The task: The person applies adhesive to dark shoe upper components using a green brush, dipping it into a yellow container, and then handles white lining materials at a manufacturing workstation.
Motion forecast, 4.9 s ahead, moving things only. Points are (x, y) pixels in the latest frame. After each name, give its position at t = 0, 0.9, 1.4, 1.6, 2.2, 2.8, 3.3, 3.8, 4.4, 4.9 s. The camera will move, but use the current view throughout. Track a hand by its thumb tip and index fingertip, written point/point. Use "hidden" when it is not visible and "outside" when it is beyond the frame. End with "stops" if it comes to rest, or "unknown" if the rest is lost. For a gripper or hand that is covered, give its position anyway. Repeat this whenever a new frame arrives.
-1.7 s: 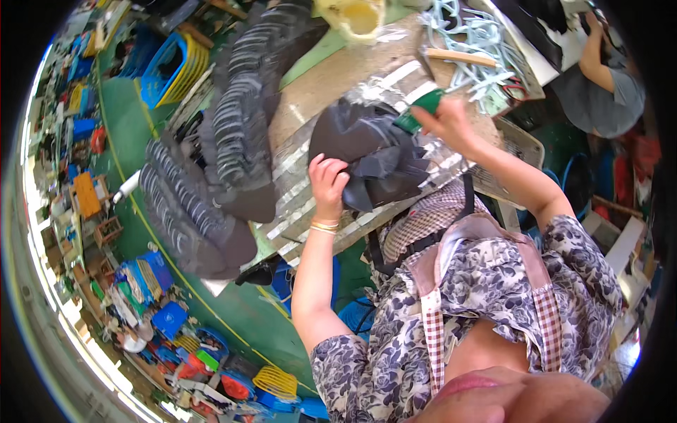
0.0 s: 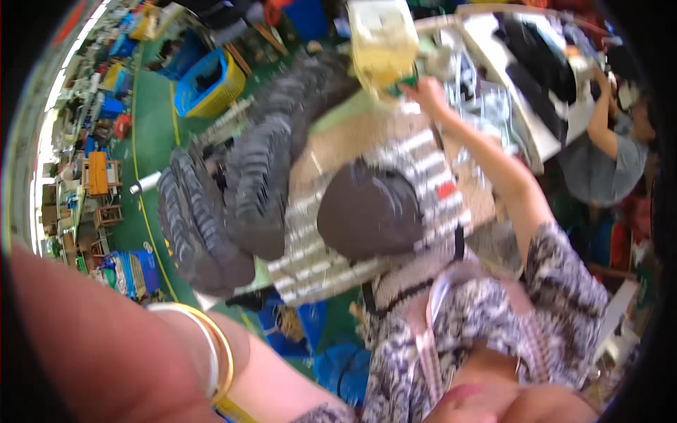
green glue brush: (403, 85) (401, 98) (415, 180) (394, 173) (400, 220) (397, 170) (410, 204) (413, 194) (426, 112) (412, 107)
dark shoe upper piece: (366, 211) (366, 211) (366, 211) (366, 211) (366, 211) (366, 211) (377, 236) (309, 242) (262, 245) (259, 245)
right hand: (399, 90)/(409, 97) (400, 98)/(408, 103) (412, 172)/(410, 175) (392, 176)/(390, 174) (393, 223)/(397, 215) (389, 174)/(389, 175) (408, 200)/(409, 204) (408, 193)/(410, 194) (424, 111)/(426, 110) (410, 103)/(411, 110)

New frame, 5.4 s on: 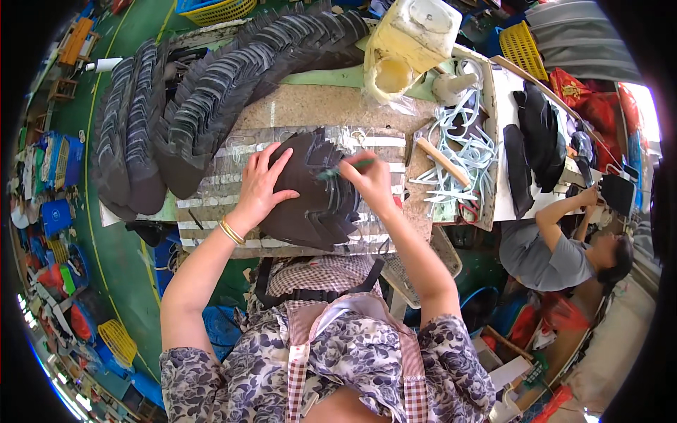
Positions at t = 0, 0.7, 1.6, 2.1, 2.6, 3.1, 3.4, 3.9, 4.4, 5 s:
green glue brush: (346, 168) (330, 184) (357, 186) (371, 184) (363, 182) (333, 237) (323, 172) (401, 174) (358, 189) (405, 135)
dark shoe upper piece: (303, 190) (303, 190) (297, 206) (192, 178) (178, 180) (178, 180) (178, 180) (178, 180) (178, 180) hidden
dark shoe upper piece: hidden hidden (305, 191) (305, 191) (305, 191) (305, 191) (305, 191) (309, 203) (304, 210) (184, 190)
left hand: (294, 196)/(292, 149) (288, 181)/(288, 143) (274, 195)/(271, 191) (178, 175)/(164, 169) (300, 193)/(289, 151) (294, 187)/(290, 149) (292, 186)/(286, 146) (280, 205)/(276, 199) (274, 202)/(266, 197) (173, 180)/(151, 174)
right hand: (343, 169)/(349, 169) (322, 190)/(327, 187) (353, 181)/(352, 190) (362, 181)/(363, 184) (359, 184)/(365, 182) (325, 235)/(336, 227) (324, 175)/(327, 170) (392, 173)/(388, 172) (355, 188)/(356, 187) (403, 137)/(404, 139)

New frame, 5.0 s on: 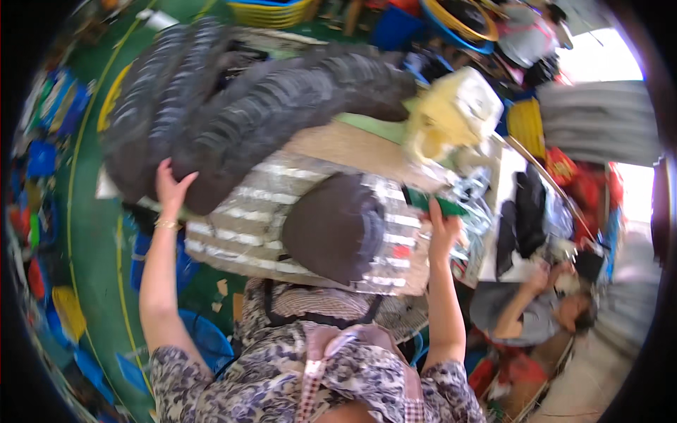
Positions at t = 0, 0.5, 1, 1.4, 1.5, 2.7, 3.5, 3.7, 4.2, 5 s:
green glue brush: (435, 203) (441, 158) (378, 216) (373, 234) (359, 267) (406, 246) (439, 162) (434, 158) (391, 225) (396, 246)
dark shoe upper piece: (331, 228) (331, 228) (331, 228) (331, 228) (331, 228) (341, 228) (393, 100) (388, 102) stops
left hand: (196, 171)/(173, 156) (334, 230)/(337, 189) (333, 227)/(336, 189) (327, 217)/(332, 186) (328, 216)/(336, 185) (316, 210)/(315, 199) (376, 102)/(377, 73) (345, 184)/(340, 155) (333, 232)/(341, 199) (332, 221)/(339, 193)
right hand: (434, 205)/(432, 206) (442, 156)/(437, 161) (374, 218)/(378, 216) (364, 240)/(372, 236) (349, 265)/(360, 260) (403, 241)/(403, 238) (438, 164)/(441, 161) (431, 155)/(431, 159) (389, 219)/(388, 220) (386, 243)/(393, 243)

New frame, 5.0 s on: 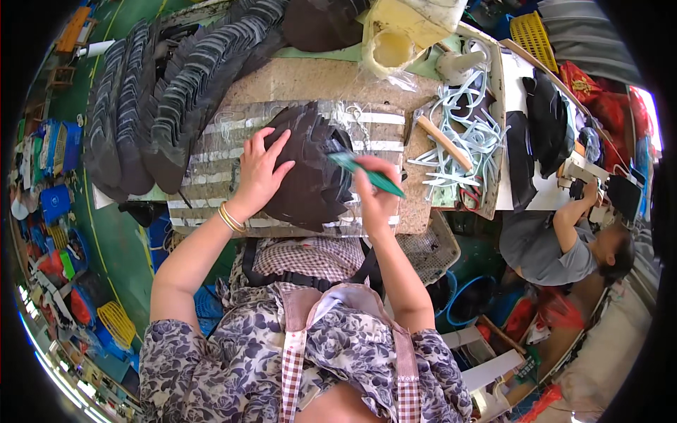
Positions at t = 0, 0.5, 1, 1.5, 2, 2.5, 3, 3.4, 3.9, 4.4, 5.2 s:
green glue brush: (367, 174) (327, 124) (381, 153) (365, 197) (412, 138) (399, 61) (362, 141) (369, 195) (347, 199) (373, 153) (405, 155)
dark shoe upper piece: (299, 168) (299, 168) (303, 174) (300, 190) (297, 45) (311, 25) (311, 25) (311, 25) (311, 25) (311, 25) hidden
dark shoe upper piece: hidden hidden hidden (299, 142) (299, 142) (299, 142) (299, 142) (299, 142) (299, 142) (294, 175) (285, 63)
left hand: (290, 163)/(288, 130) (290, 164)/(288, 130) (284, 171)/(274, 157) (276, 177)/(270, 173) (285, 36)/(269, 23) (290, 136)/(269, 104) (290, 175)/(281, 136) (293, 175)/(286, 136) (285, 164)/(278, 129) (285, 172)/(279, 153) (270, 59)/(255, 42)
right hand: (353, 174)/(362, 172) (325, 130)/(328, 125) (373, 149)/(370, 154) (358, 197)/(360, 189) (412, 136)/(409, 134) (396, 54)/(397, 66) (353, 138)/(352, 137) (370, 186)/(370, 185) (337, 198)/(342, 192) (370, 149)/(366, 151) (400, 153)/(399, 149)

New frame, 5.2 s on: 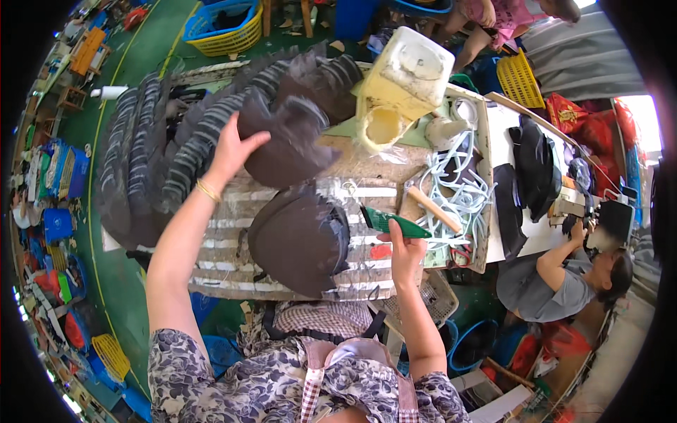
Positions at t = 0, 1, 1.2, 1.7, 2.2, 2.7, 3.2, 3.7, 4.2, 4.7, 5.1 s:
green glue brush: (395, 224) (362, 239) (355, 242) (372, 269) (346, 252) (336, 204) (354, 241) (371, 236) (357, 235) (408, 165) (377, 135)
dark shoe upper piece: (284, 144) (297, 112) (297, 112) (297, 112) (297, 112) (297, 112) (297, 112) (297, 112) (297, 112) hidden hidden
dark shoe upper piece: (297, 241) (297, 241) (297, 241) (297, 241) (297, 241) (297, 241) (297, 241) (306, 247) (297, 242) (299, 111) (290, 116)
left hand: (269, 136)/(255, 115) (298, 248)/(291, 211) (296, 246)/(294, 213) (297, 238)/(294, 206) (294, 237)/(296, 205) (295, 236)/(298, 206) (293, 238)/(292, 199) (282, 248)/(283, 247) (274, 225)/(269, 219) (280, 106)/(262, 81) (285, 241)/(274, 205)
right hand: (389, 223)/(389, 219) (361, 232)/(361, 231) (353, 244)/(355, 241) (363, 270)/(370, 263) (334, 258)/(343, 249) (331, 211)/(333, 205) (348, 237)/(348, 236) (368, 233)/(363, 235) (352, 236)/(352, 237) (402, 165)/(403, 160) (372, 133)/(378, 144)

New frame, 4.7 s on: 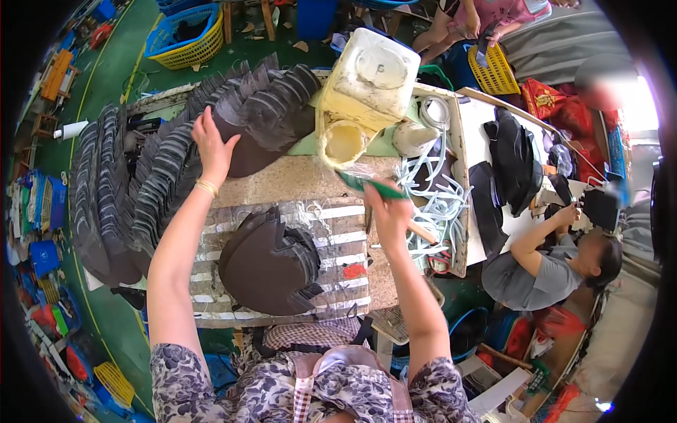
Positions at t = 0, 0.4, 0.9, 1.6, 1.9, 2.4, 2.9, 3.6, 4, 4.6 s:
green glue brush: (372, 187) (338, 155) (350, 233) (337, 268) (312, 269) (290, 225) (356, 255) (340, 275) (335, 262) (306, 260)
dark shoe upper piece: (254, 140) (242, 150) (242, 150) (242, 150) (242, 150) (242, 150) (242, 150) (242, 150) (242, 150) hidden
dark shoe upper piece: (266, 264) (266, 264) (266, 264) (266, 264) (266, 264) (266, 264) (272, 305) (269, 300) (274, 267) (248, 176)
left hand: (235, 135)/(213, 111) (257, 275)/(240, 243) (264, 270)/(259, 240) (264, 272)/(258, 242) (258, 265)/(258, 239) (262, 264)/(256, 234) (254, 278)/(250, 275) (257, 281)/(254, 282) (249, 246)/(241, 232) (238, 200)/(226, 175)
right hand: (366, 188)/(367, 182) (332, 155)/(340, 164) (347, 228)/(343, 229) (327, 279)/(333, 275) (303, 278)/(311, 271) (288, 229)/(291, 228) (351, 253)/(348, 253) (328, 275)/(327, 277) (322, 264)/(322, 265) (299, 262)/(307, 262)

